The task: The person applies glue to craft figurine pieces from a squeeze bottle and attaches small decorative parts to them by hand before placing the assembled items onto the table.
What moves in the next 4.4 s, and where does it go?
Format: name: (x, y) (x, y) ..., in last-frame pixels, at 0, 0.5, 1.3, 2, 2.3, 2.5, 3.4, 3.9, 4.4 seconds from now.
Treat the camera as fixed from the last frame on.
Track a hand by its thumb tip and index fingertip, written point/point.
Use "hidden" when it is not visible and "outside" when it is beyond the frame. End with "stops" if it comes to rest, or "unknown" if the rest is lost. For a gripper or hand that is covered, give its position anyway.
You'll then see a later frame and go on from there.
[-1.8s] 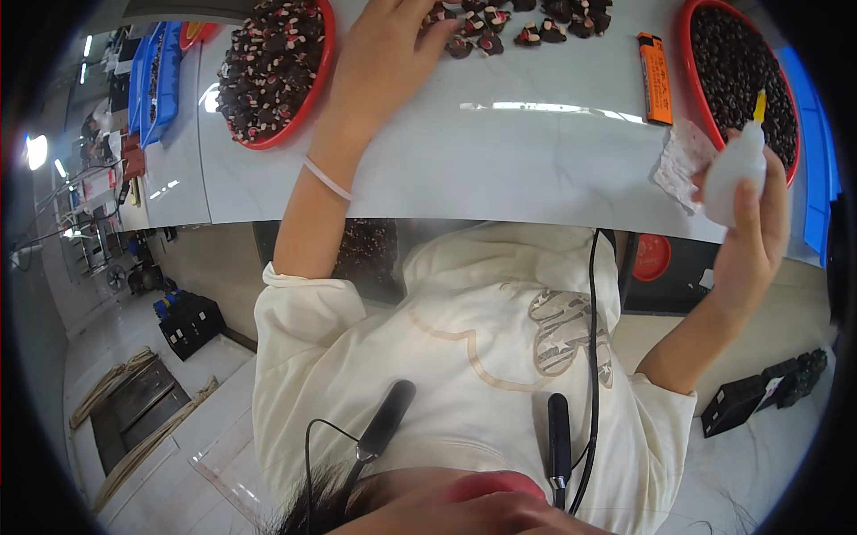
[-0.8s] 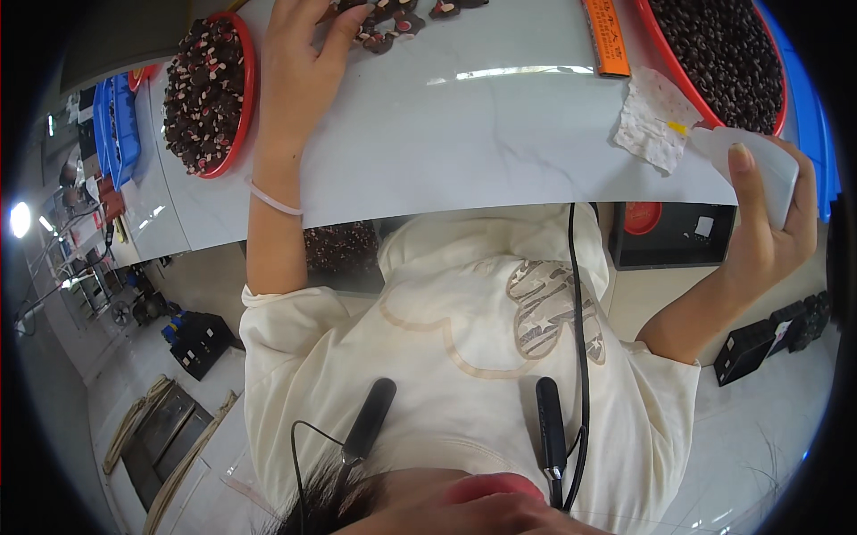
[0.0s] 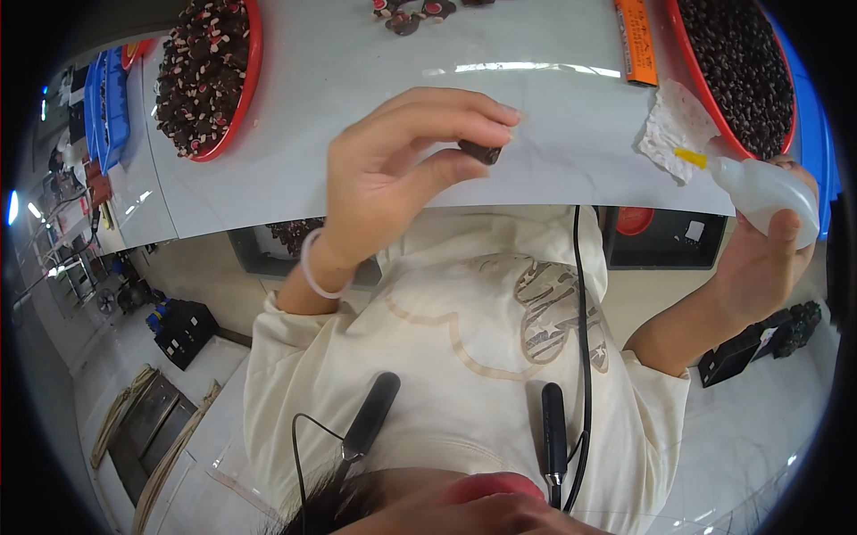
white glue squeeze bottle with yellow nozzle: (766, 194) (685, 121) (715, 128) (549, 50) stops
small brown figurine: (479, 151) (465, 137) (469, 135) (485, 145) (488, 144) (487, 143) (496, 181) (498, 189) hidden
tiny dark brown decorative part: hidden hidden hidden hidden hidden (765, 92) (506, 183) hidden hidden
left hand: (480, 165)/(492, 133) (462, 155)/(465, 100) (459, 152)/(470, 107) (482, 156)/(482, 120) (485, 156)/(486, 118) (475, 154)/(480, 120) (488, 176)/(488, 155) (476, 186)/(482, 173) (163, 65)/(157, 50)
right hand: (785, 208)/(781, 161) (745, 197)/(726, 84) (740, 147)/(741, 81) (739, 85)/(736, 56) (754, 84)/(755, 67) (735, 111)/(745, 89) (516, 174)/(529, 148) (503, 203)/(553, 166) (513, 189)/(547, 169)

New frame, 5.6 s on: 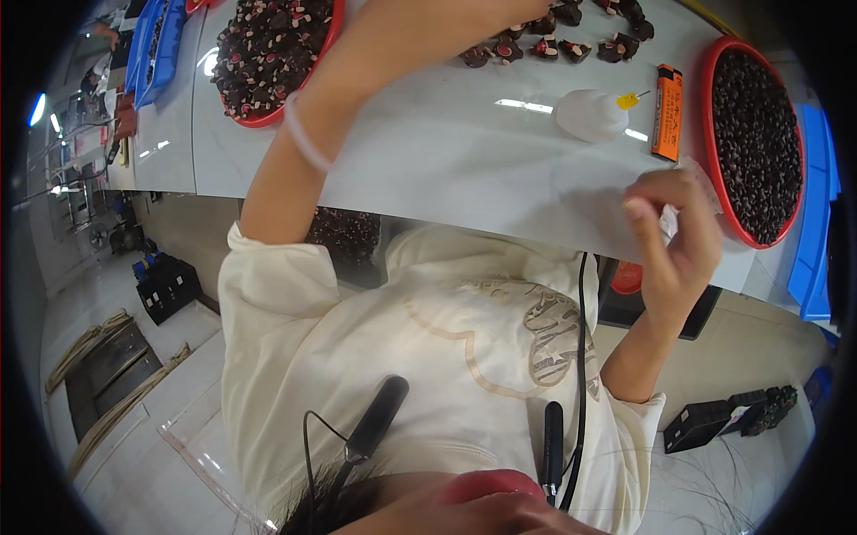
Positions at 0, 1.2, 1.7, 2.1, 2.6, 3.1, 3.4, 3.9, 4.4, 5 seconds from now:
white glue squeeze bottle with yellow nozzle: (592, 115) (667, 192) (662, 209) (644, 139) (608, 132) stops
small brown figurine: hidden (530, 166) (534, 170) (540, 169) (547, 175) (545, 175) (545, 184) (544, 218) hidden hidden
tiny dark brown decorative part: hidden hidden hidden hidden hidden (731, 201) (566, 201) (552, 221) hidden hidden
left hand: (568, 7)/outside (530, 178)/(539, 142) (532, 179)/(540, 148) (541, 182)/(543, 148) (543, 186)/(550, 153) (544, 186)/(549, 152) (538, 192)/(547, 157) (504, 188)/(539, 191) (272, 51)/(264, 33) outside
right hand: (611, 202)/(631, 200) (676, 227)/(693, 158) (669, 258)/(702, 174) (642, 158)/(670, 113) (740, 163)/(739, 142) (733, 198)/(745, 178) (555, 216)/(583, 178) (557, 211)/(588, 203) (557, 211)/(599, 181) (574, 220)/(588, 205)

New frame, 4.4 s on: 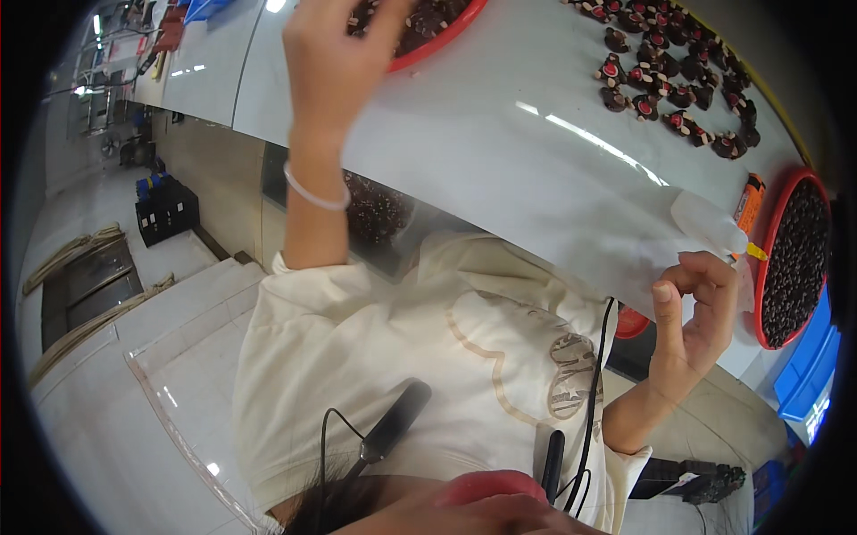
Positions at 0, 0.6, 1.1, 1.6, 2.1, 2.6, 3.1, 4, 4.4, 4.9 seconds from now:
white glue squeeze bottle with yellow nozzle: (706, 222) (706, 222) (706, 222) (756, 299) (744, 293) (745, 299) (748, 318) (712, 218) stops
small brown figurine: hidden hidden (604, 62) (639, 227) (641, 222) (643, 229) (644, 229) (646, 235) (644, 236) (645, 253)
tiny dark brown decorative part: hidden hidden hidden hidden hidden hidden hidden hidden (803, 277) (680, 288)
left hand: outside outside (623, 93)/(629, 68) (636, 250)/(646, 216) (639, 238)/(648, 202) (643, 241)/(652, 205) (639, 240)/(653, 209) (645, 247)/(648, 212) (643, 248)/(648, 214) (643, 261)/(651, 225)
right hand: (652, 279)/(689, 262) (654, 287)/(673, 280) (716, 248)/(744, 232) (749, 313)/(766, 263) (711, 327)/(769, 274) (740, 333)/(775, 272) (743, 349)/(783, 282) (787, 269)/(794, 258) (800, 286)/(809, 280) (682, 287)/(700, 291)

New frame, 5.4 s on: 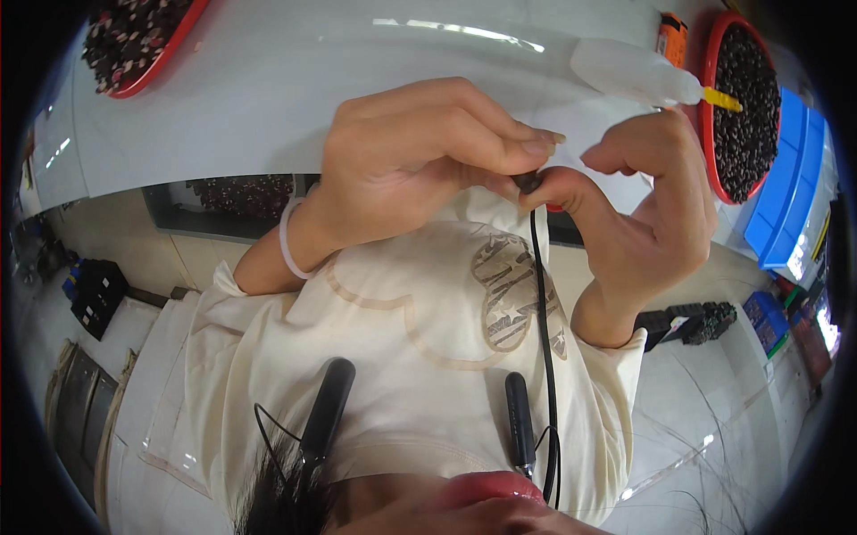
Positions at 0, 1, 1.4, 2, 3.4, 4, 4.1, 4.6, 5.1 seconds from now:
white glue squeeze bottle with yellow nozzle: (632, 72) (632, 72) (632, 72) (692, 148) (703, 123) (618, 77) stops
small brown figurine: hidden hidden outside (529, 102) (568, 123) (566, 130) (562, 126) (553, 126) (541, 134)
tiny dark brown decorative part: hidden hidden hidden hidden hidden hidden hidden (741, 161) (555, 147)
right hand: (540, 176)/(600, 163) (597, 174)/(620, 166) (641, 162)/(658, 159) (701, 167)/(685, 96) (671, 136)/(717, 110) (732, 142)/(735, 126) (736, 138)/(738, 122) (742, 168)/(760, 156) (579, 157)/(599, 152)

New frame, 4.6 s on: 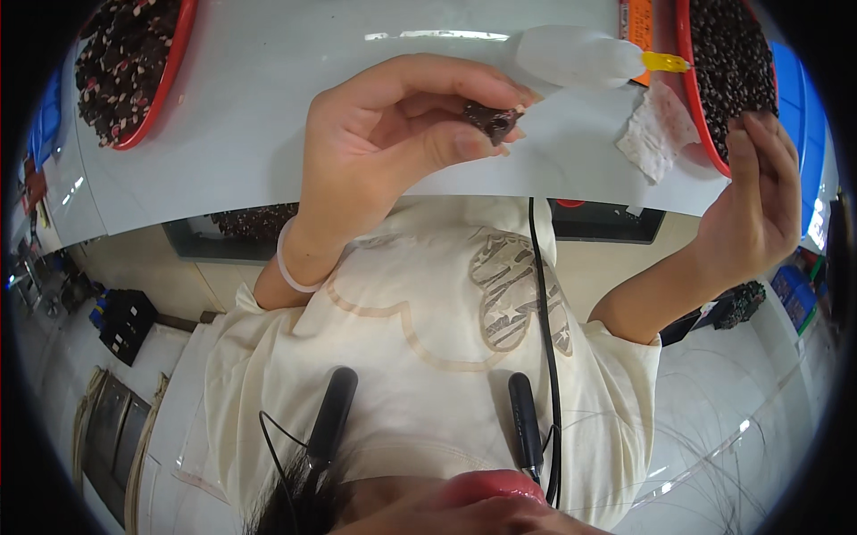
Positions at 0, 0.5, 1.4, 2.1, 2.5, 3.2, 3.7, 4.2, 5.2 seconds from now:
white glue squeeze bottle with yellow nozzle: (577, 58) (577, 58) (577, 58) (577, 58) (577, 58) (662, 102) (695, 167) (689, 195) (608, 56)
small brown figurine: (491, 122) (479, 133) (497, 159) hidden hidden hidden hidden hidden hidden
small brown figurine: outside outside outside outside outside (496, 123) (503, 119) (502, 121) (488, 131)
tiny dark brown decorative part: (735, 124) (494, 144) hidden hidden hidden hidden hidden hidden hidden
left hand: (487, 139)/(491, 90) (485, 148)/(493, 93) (485, 186)/(503, 140) unknown
right hand: (737, 132)/(755, 115) (528, 149)/(536, 140) (503, 170)/(567, 144) (518, 194)/(560, 160) (544, 172)/(574, 164) (674, 130)/(671, 63) (719, 205)/(725, 114) (703, 220)/(721, 125) (728, 99)/(730, 83)

